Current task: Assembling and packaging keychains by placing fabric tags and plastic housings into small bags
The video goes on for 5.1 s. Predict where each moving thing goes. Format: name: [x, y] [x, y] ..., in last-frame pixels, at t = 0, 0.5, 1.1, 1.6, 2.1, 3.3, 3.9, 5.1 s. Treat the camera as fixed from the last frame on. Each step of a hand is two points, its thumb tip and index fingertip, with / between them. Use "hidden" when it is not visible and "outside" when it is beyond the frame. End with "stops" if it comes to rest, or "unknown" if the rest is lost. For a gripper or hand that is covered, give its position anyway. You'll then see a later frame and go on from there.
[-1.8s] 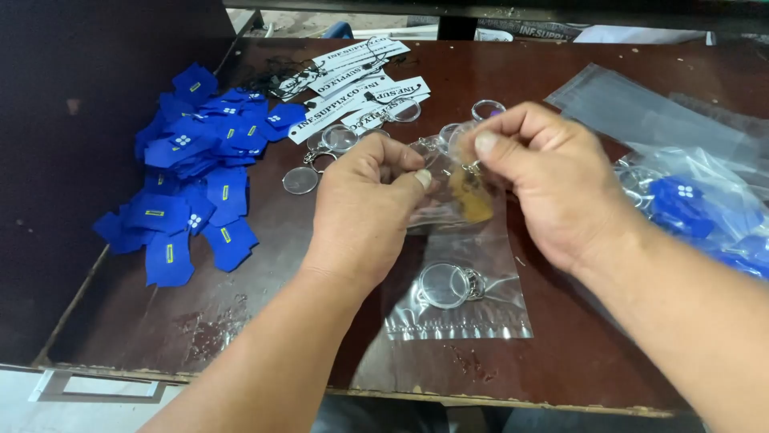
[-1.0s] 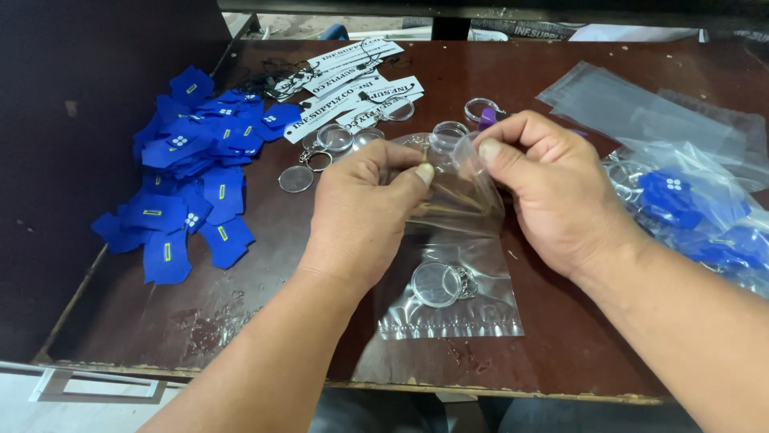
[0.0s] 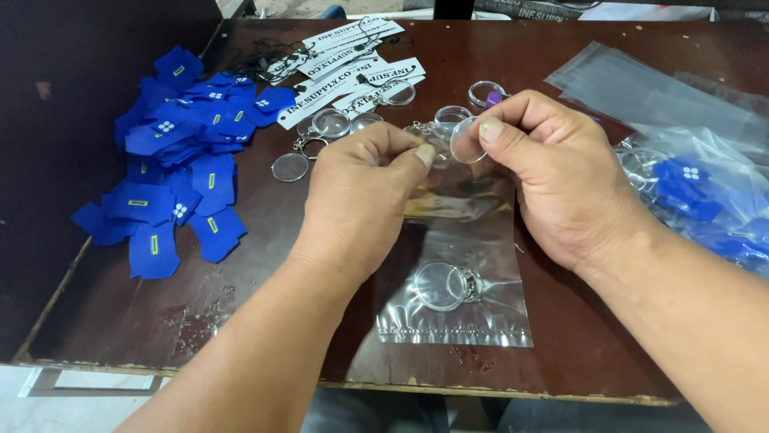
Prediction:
clear plastic bag with keychain: [452, 241] [455, 236] [452, 241] [447, 227] [454, 226] [469, 242] stops
clear round plastic disc: [470, 140] [482, 88] [467, 135] [517, 118] [493, 140] [525, 117] [487, 105] [482, 104]
left hand: [428, 151]/[430, 167] [427, 157]/[432, 171] [430, 156]/[436, 165] [409, 138]/[411, 142] [428, 151]/[430, 166] [430, 161]/[434, 182] [428, 159]/[436, 170] [428, 155]/[434, 166]
right hand: [479, 129]/[476, 136] [494, 77]/[497, 81] [472, 117]/[476, 127] [530, 117]/[529, 89] [491, 132]/[484, 162] [518, 126]/[524, 73] [492, 91]/[496, 94] [489, 98]/[491, 95]

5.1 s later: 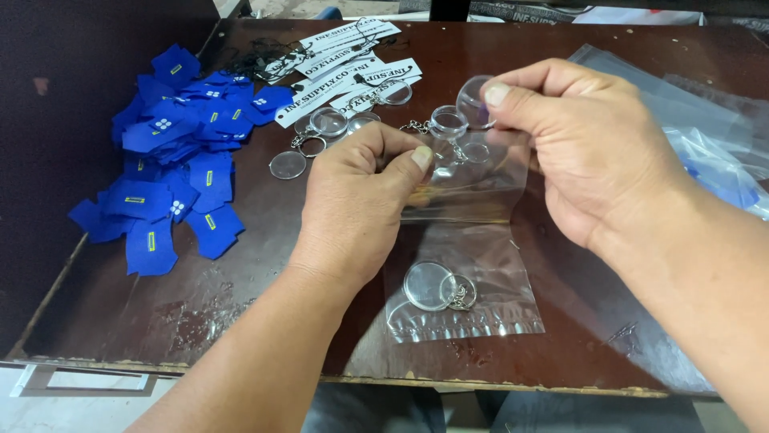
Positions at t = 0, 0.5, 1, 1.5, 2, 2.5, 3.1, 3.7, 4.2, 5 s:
clear round plastic disc: [478, 102] [472, 135] [473, 137] [470, 146] [490, 129] [470, 146] [468, 144] [461, 176] [492, 119] [477, 156]
right hand: [486, 96]/[487, 93] [475, 126]/[481, 132] [479, 126]/[477, 133] [475, 134]/[472, 139] [497, 117]/[492, 119] [474, 132]/[473, 141] [471, 127]/[472, 140] [473, 167]/[458, 177] [503, 110]/[500, 111] [482, 142]/[473, 145]

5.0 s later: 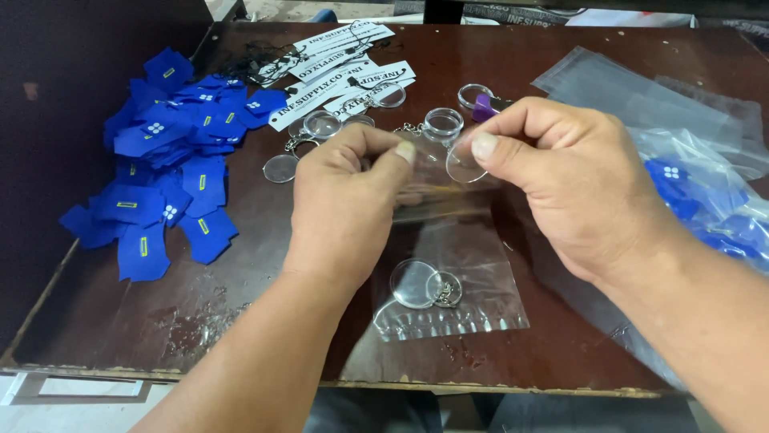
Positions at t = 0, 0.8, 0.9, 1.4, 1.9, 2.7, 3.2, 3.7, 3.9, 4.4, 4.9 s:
clear round plastic disc: [469, 159] [453, 139] [454, 131] [464, 120] [455, 131] [461, 138] [452, 151] [454, 152] [450, 158] [456, 143] [463, 128]
right hand: [473, 145]/[464, 148] [457, 122]/[460, 128] [462, 119]/[463, 118] [472, 109]/[473, 108] [465, 125]/[460, 118] [471, 129]/[470, 125] [463, 143]/[462, 147] [467, 142]/[463, 145] [460, 149]/[453, 142] [463, 133]/[464, 131] [475, 117]/[476, 115]

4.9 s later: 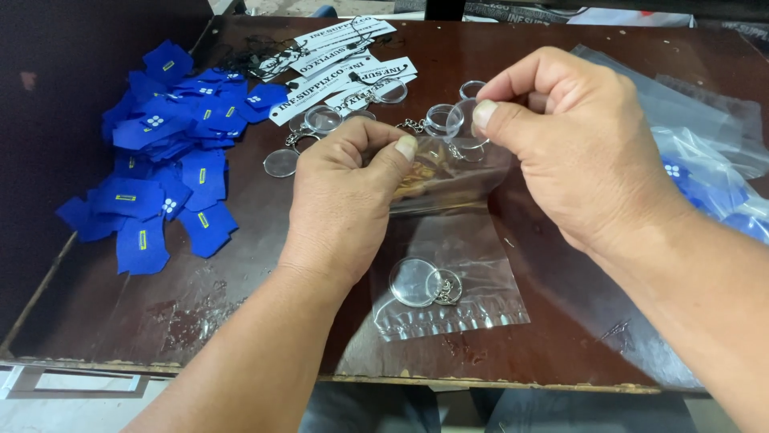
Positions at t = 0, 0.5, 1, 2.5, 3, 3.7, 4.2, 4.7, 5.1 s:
clear round plastic disc: [467, 124] [454, 147] [449, 167] [468, 118] [461, 134] [455, 157] [454, 159] [483, 114] [473, 117]
right hand: [479, 113]/[480, 110] [462, 133]/[462, 135] [455, 157]/[451, 151] [477, 97]/[479, 91] [471, 114]/[469, 111] [462, 138]/[462, 138] [460, 139]/[458, 139] [493, 89]/[489, 87] [484, 97]/[483, 95]

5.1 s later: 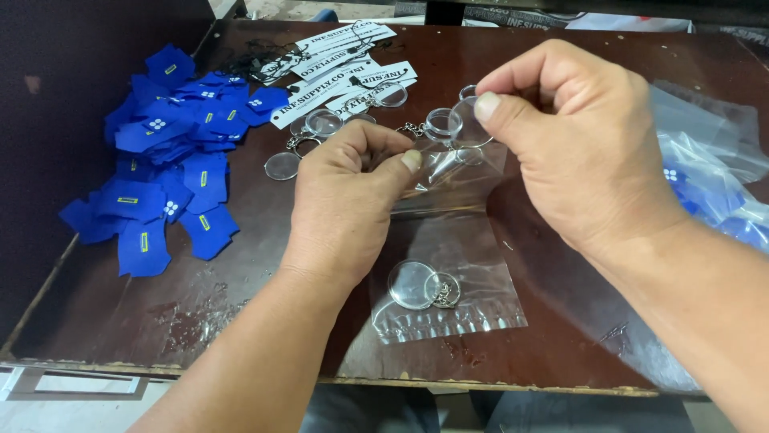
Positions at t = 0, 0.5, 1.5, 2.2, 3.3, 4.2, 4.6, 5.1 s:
clear plastic bag with keychain: [446, 238] [444, 239] [444, 238] [445, 238] [435, 230] [416, 189] [421, 205] [442, 219]
clear round plastic disc: [472, 121] [456, 153] [456, 165] [465, 145] [459, 175] [443, 231] [458, 263] [484, 282]
left hand: [416, 159]/[416, 155] [414, 151]/[416, 155] [414, 151]/[416, 154] [407, 144]/[412, 155] [407, 114]/[416, 133] [417, 179]/[406, 186] [394, 164]/[405, 175] [381, 163]/[381, 172]
right hand: [483, 102]/[482, 100] [464, 135]/[461, 136] [462, 147]/[456, 149] [479, 125]/[477, 125] [455, 153]/[436, 134] [452, 114]/[440, 93] [475, 192]/[482, 140] [464, 208]/[457, 162]

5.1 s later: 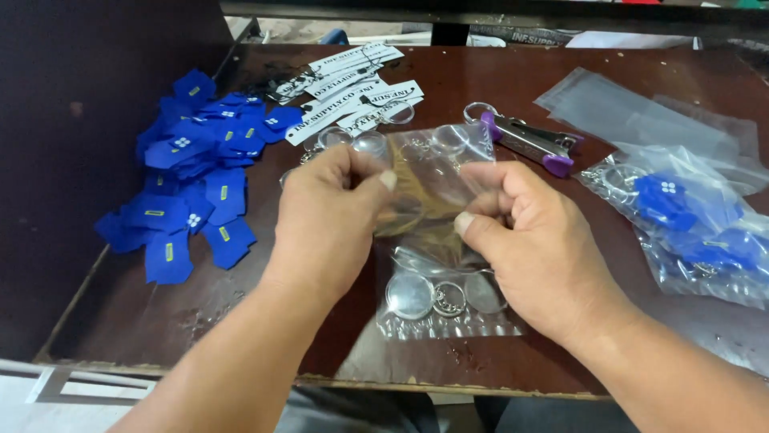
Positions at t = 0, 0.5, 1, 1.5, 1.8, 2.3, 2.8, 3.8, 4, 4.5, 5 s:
clear round plastic disc: [485, 291] [482, 272] [485, 279] stops
blue fabric tag with yellow mark: [225, 192] [225, 192] [225, 192] [225, 192] [225, 192] [225, 192] [225, 192] [225, 192] [225, 192] [226, 185] [206, 163]
left hand: [386, 179]/[386, 189] [383, 186]/[386, 193] [386, 193]/[391, 187] [386, 190]/[395, 193] [365, 166]/[355, 142] [337, 183]/[336, 166] [345, 186]/[348, 170] [252, 196]/[213, 186] [245, 197]/[226, 202] [215, 193]/[210, 201] [191, 186]/[195, 151]
right hand: [465, 221]/[458, 177] [462, 215]/[455, 179] [465, 217]/[458, 167] [469, 218]/[461, 170] [470, 217]/[462, 169] [468, 214]/[460, 172] [470, 213]/[469, 168] [470, 215]/[466, 171] [470, 214]/[466, 170] [471, 213]/[468, 169] [468, 213]/[470, 164]

